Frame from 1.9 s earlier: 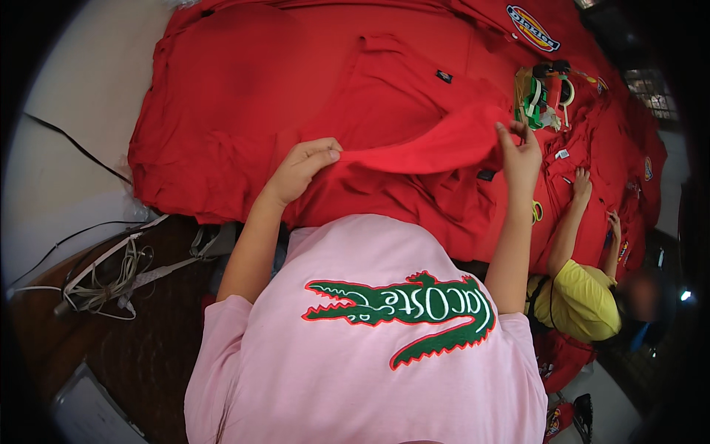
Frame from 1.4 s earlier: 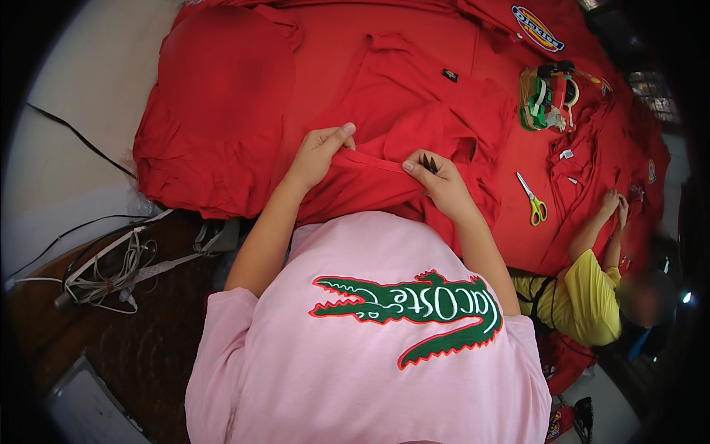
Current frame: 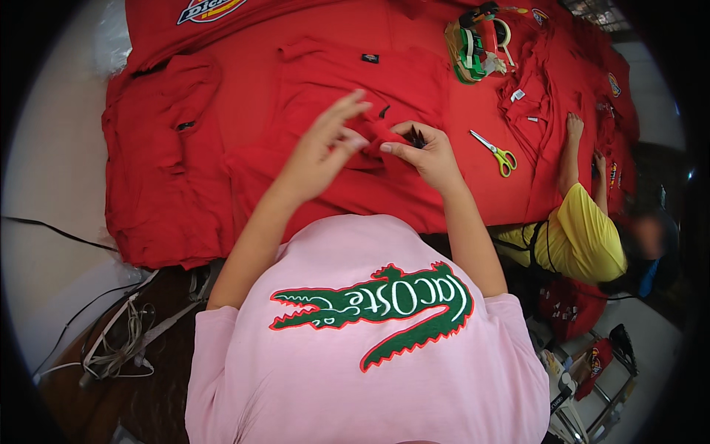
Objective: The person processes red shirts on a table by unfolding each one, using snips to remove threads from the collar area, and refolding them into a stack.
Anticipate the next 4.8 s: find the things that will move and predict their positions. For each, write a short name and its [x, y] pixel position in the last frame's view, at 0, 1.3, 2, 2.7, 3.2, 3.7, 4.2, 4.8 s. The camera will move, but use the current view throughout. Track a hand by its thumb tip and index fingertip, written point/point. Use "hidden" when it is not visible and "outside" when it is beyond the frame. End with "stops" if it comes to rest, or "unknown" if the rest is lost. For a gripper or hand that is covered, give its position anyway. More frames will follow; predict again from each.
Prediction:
red sleeveless Dickies shirt: [366, 178] [337, 182] [338, 185] [345, 183] stops
blue thread snips: [416, 138] [385, 162] [387, 161] [390, 154] [399, 129] [379, 157] [388, 146] [401, 158]
left hand: [358, 138]/[363, 108] [326, 160]/[333, 149] [329, 164]/[338, 157] [331, 159]/[338, 152] [342, 157]/[343, 153] stops
right hand: [387, 149]/[389, 140] [375, 169]/[378, 150] [371, 168]/[379, 153] [370, 162]/[378, 151] [384, 136]/[387, 137] [363, 161]/[366, 158] [373, 149]/[376, 149] [369, 158]/[371, 139]

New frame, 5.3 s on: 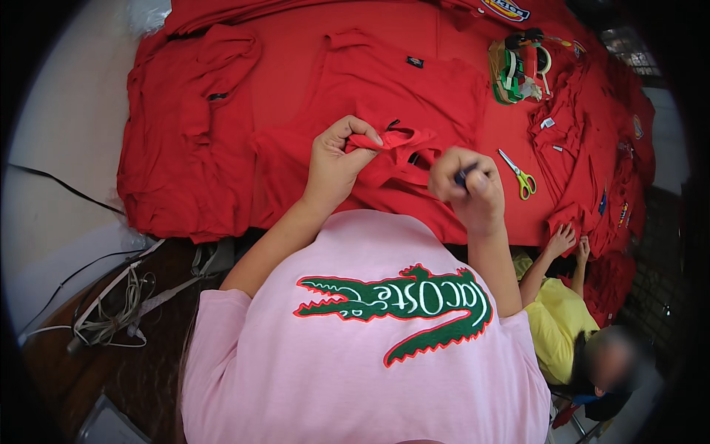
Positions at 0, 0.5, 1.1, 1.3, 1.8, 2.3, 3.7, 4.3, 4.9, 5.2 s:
red sleeveless Dickies shirt: [383, 180] [382, 181] [383, 182] [385, 182] [382, 182] [382, 183] [386, 181] [380, 155] [381, 158] [423, 252]
blue thread snips: [464, 176] [416, 162] [416, 163] [427, 156] [411, 157] [410, 149] [415, 150] [516, 132] [494, 193] [596, 244]
left hand: [378, 147]/[375, 144] [384, 148]/[380, 146] [389, 152]/[384, 150] [384, 148]/[381, 145] [387, 148]/[386, 135] [392, 148]/[394, 138] [390, 147]/[383, 143] [303, 98]/[285, 76] [284, 164]/[283, 156] [196, 250]/[217, 235]
right hand: [464, 180]/[447, 187] [400, 163]/[405, 163] [403, 163]/[408, 164] [413, 153]/[415, 154] [395, 160]/[406, 153] [401, 154]/[403, 152] [407, 158]/[406, 162] [502, 125]/[497, 122] [477, 190]/[483, 186] [577, 229]/[581, 218]

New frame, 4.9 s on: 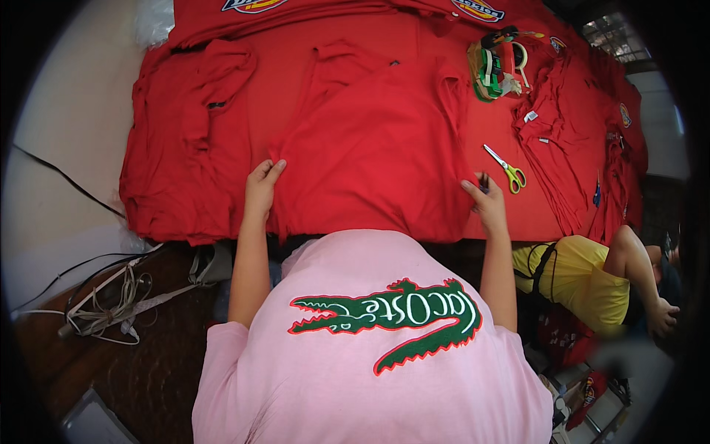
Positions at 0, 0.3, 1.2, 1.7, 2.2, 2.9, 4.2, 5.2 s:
red sleeveless Dickies shirt: [372, 155] [408, 210] [372, 123] [358, 125] [356, 140] [370, 100] [363, 136] [429, 150]
blue thread snips: [484, 182] [589, 213] [492, 207] [495, 189] [493, 216] [505, 192] [495, 192] [495, 192]
left hand: [281, 166]/[280, 161] [192, 229]/[213, 215] [265, 207]/[248, 193] [250, 174]/[248, 168] [259, 222]/[254, 219] [291, 125]/[290, 117] [320, 272]/[322, 268] [390, 104]/[415, 87]
right hand: [467, 184]/[473, 181] [569, 205]/[573, 195] [482, 204]/[486, 192] [489, 183]/[488, 178] [489, 210]/[489, 205] [495, 189]/[502, 181] [410, 204]/[413, 197] [451, 136]/[481, 103]

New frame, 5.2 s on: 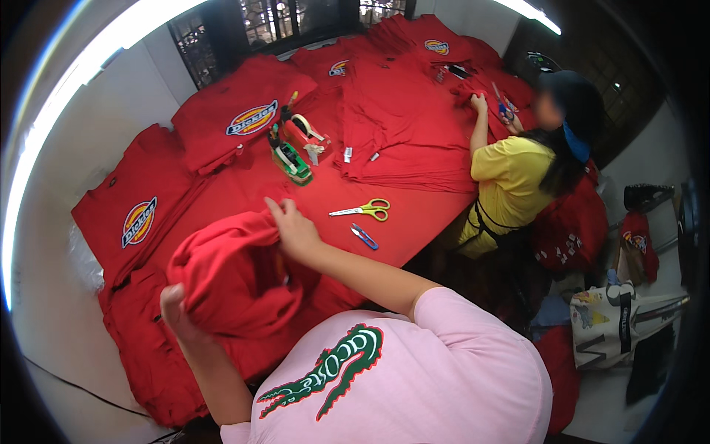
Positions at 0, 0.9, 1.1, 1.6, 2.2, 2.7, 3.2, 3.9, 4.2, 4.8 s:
red sleeveless Dickies shirt: [238, 277] [197, 319] [262, 273] [169, 197] [130, 235] [167, 224] [250, 281] [234, 272] [261, 266] [264, 287]
left hand: [178, 284]/[192, 260] [210, 329]/[209, 314] [222, 342]/[219, 335] [65, 284]/[60, 274] unknown
right hand: [278, 242]/[273, 204] [270, 239]/[261, 240] [283, 128]/[265, 121] [350, 23]/[329, 13] [384, 1]/outside [341, 102]/[350, 69] [376, 277]/[369, 274] [297, 269]/[289, 263] [391, 229]/[382, 224] [315, 277]/[301, 265]

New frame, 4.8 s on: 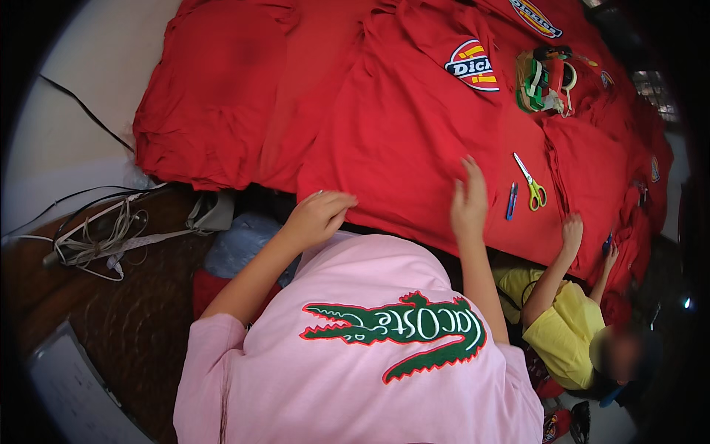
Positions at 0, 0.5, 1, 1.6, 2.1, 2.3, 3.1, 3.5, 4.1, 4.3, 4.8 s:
red sleeveless Dickies shirt: [405, 133] [392, 132] [401, 131] [414, 145] [417, 141] [443, 128] [375, 117] [370, 108] [378, 124] [377, 133] [362, 127]
left hand: [343, 210]/[353, 197] [363, 141]/[361, 108] [362, 142]/[361, 106] [360, 158]/[364, 128] [444, 226]/[454, 207] [398, 128]/[415, 115] [225, 192]/[232, 178] [366, 135]/[381, 117] [378, 103]/[381, 71] [375, 102]/[377, 73] [347, 227]/[351, 192]
right hand: [457, 185]/[461, 163] [416, 89]/[421, 64] [415, 96]/[432, 73] [460, 259]/[473, 239] [464, 222]/[470, 218] [480, 187]/[482, 173] [452, 238]/[445, 225] [396, 151]/[403, 121] [445, 120]/[459, 98] [419, 148]/[426, 123] [388, 228]/[387, 222]

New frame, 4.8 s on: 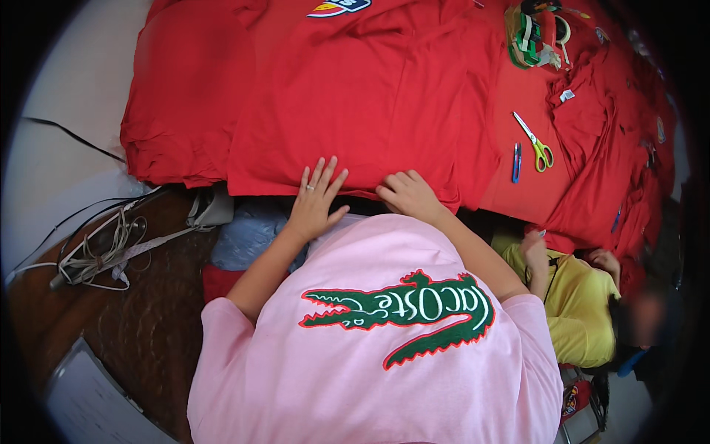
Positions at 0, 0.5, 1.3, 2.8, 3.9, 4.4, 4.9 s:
red sleeveless Dickies shirt: [349, 100] [362, 84] outside [370, 127] [384, 82] [383, 79] [376, 38]
left hand: [347, 204]/[346, 167] [271, 140]/[275, 120] unknown
right hand: [389, 201]/[387, 195] [435, 89]/[429, 79] unknown

